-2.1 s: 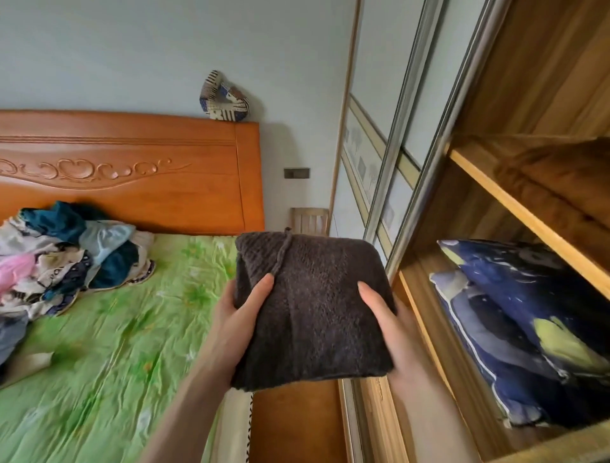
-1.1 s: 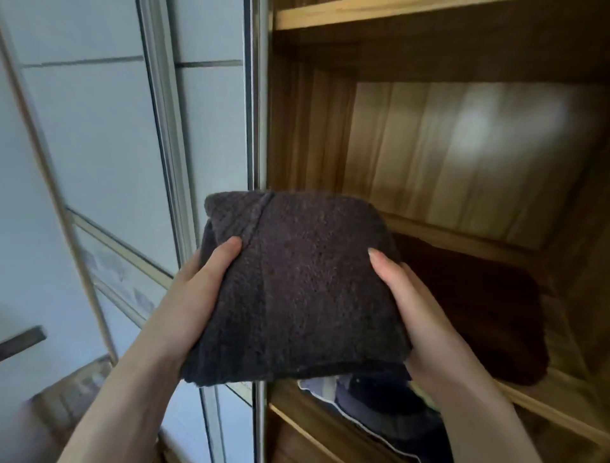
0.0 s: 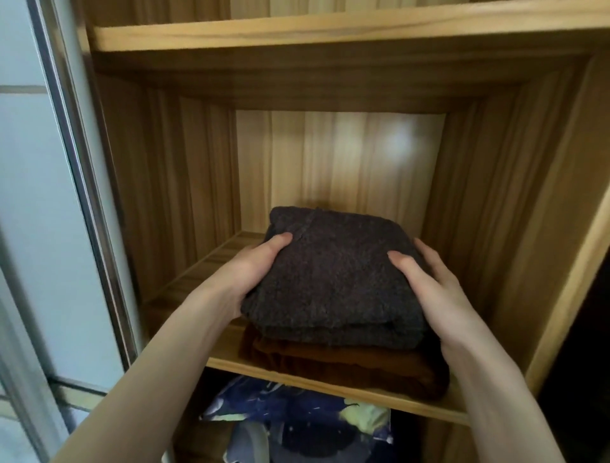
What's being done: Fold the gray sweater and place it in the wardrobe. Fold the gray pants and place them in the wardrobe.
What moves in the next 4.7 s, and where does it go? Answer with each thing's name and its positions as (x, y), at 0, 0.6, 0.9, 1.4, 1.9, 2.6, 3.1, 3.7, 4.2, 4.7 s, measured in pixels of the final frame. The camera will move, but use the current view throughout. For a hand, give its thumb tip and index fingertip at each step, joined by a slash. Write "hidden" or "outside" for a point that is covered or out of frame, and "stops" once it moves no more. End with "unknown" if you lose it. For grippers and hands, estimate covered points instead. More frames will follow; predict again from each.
folded dark gray sweater: (335, 275) (344, 280) (338, 279) (340, 281) (317, 272) hidden hidden hidden hidden hidden
left hand: (295, 227)/(289, 249) (301, 226)/(290, 210) (335, 253)/(322, 221) (321, 266)/(316, 236) (346, 336)/(353, 284) outside unknown
right hand: (393, 244)/(415, 228) (406, 244)/(410, 212) (354, 265)/(375, 227) (357, 269)/(373, 230) (402, 366)/(455, 313) unknown

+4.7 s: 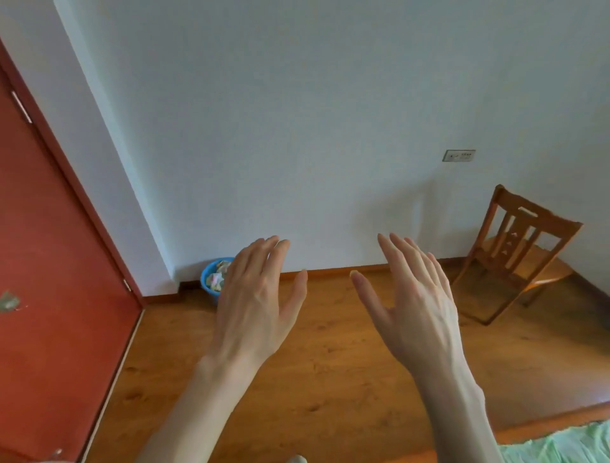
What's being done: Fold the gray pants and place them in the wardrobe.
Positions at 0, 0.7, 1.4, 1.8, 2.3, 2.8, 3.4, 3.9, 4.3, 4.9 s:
left hand: (302, 271)/(285, 243) (424, 172)/(417, 165) (535, 166)/(535, 165) (604, 175)/(606, 173) outside outside outside outside outside outside
right hand: (354, 273)/(382, 235) (455, 193)/(482, 188) (559, 179)/(594, 181) outside outside outside outside outside outside outside

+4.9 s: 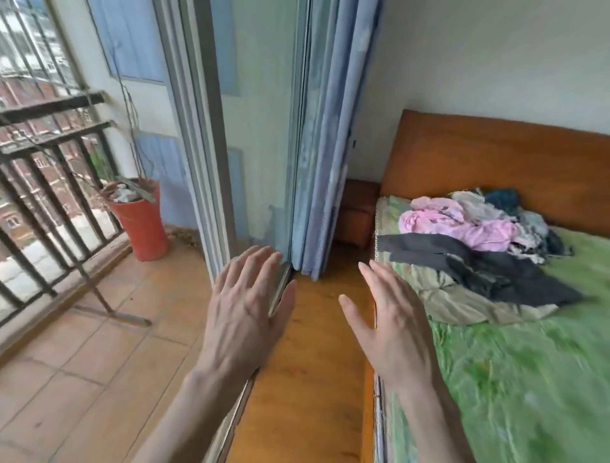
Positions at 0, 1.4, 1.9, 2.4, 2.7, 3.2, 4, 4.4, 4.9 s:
gray pants: (481, 268) (481, 268) (481, 268) (481, 268) (481, 268) (481, 268) (481, 268) (512, 275) (532, 239)
left hand: (289, 282)/(274, 256) (457, 189)/(455, 183) (461, 169)/(464, 165) (484, 168)/(488, 169) (507, 180)/(509, 181) (525, 218)/(527, 220) (517, 267)/(513, 260) (522, 265)/(519, 257) (553, 230)/(548, 233)
right hand: (346, 296)/(362, 265) (481, 204)/(497, 207) (486, 180)/(503, 186) (506, 177)/(527, 187) (525, 192)/(541, 204) (551, 230)/(568, 239) (561, 289)/(574, 301) (561, 286)/(560, 287) (580, 261)/(582, 262)

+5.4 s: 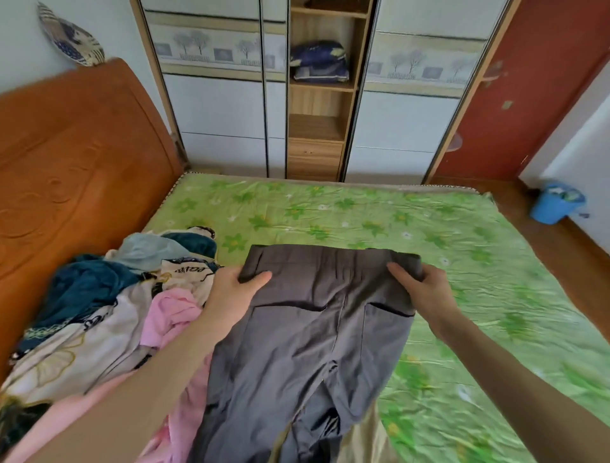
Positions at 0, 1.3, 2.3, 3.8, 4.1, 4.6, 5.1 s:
left hand: (270, 273)/(265, 283) outside outside outside outside unknown
right hand: (389, 265)/(392, 269) outside outside outside outside unknown

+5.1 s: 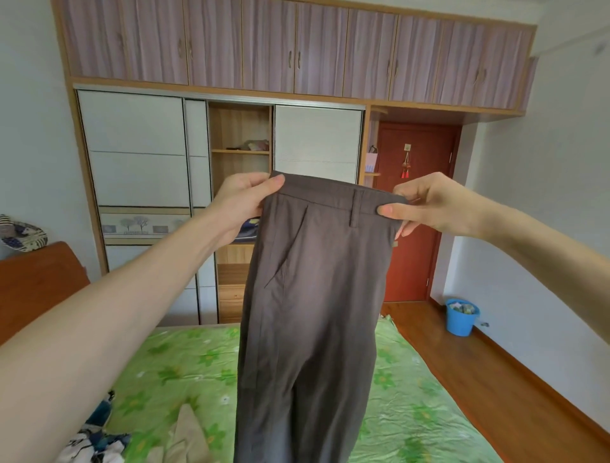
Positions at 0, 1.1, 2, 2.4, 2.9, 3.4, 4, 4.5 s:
gray pants: (315, 329) (357, 356) (311, 296) (317, 278) (327, 458) outside outside outside
left hand: (283, 180)/(290, 188) (323, 255)/(318, 247) (306, 185)/(291, 178) (303, 221)/(293, 213) outside outside outside outside
right hand: (376, 211)/(384, 220) (357, 244)/(371, 250) (339, 180)/(347, 176) (343, 224)/(353, 221) outside outside outside outside

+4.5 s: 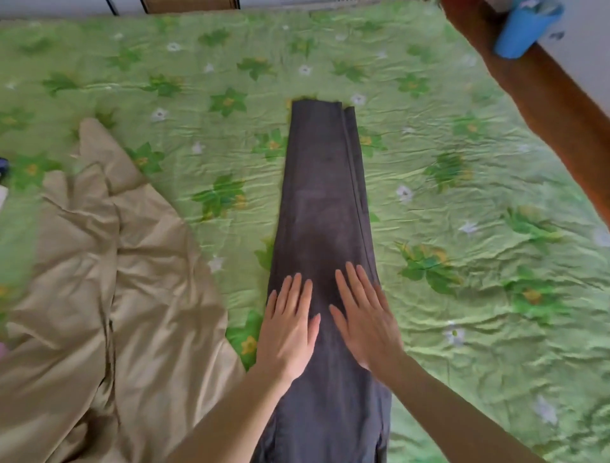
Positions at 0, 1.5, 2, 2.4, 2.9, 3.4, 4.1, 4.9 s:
gray pants: (324, 267) (324, 267) (324, 267) (324, 267) (324, 267) (324, 267) (328, 325) (328, 304)
left hand: (316, 314)/(306, 287) (332, 217)/(323, 198) (324, 310)/(318, 280) (316, 382)/(317, 342) (277, 436)/(312, 416) outside/(308, 462) (285, 404)/(277, 422) (322, 384)/(322, 351)
right hand: (334, 304)/(342, 275) (347, 214)/(350, 195) (347, 293)/(362, 268) (334, 399)/(336, 359) (362, 456)/(327, 429) outside (384, 435)/(385, 437) (332, 387)/(342, 346)

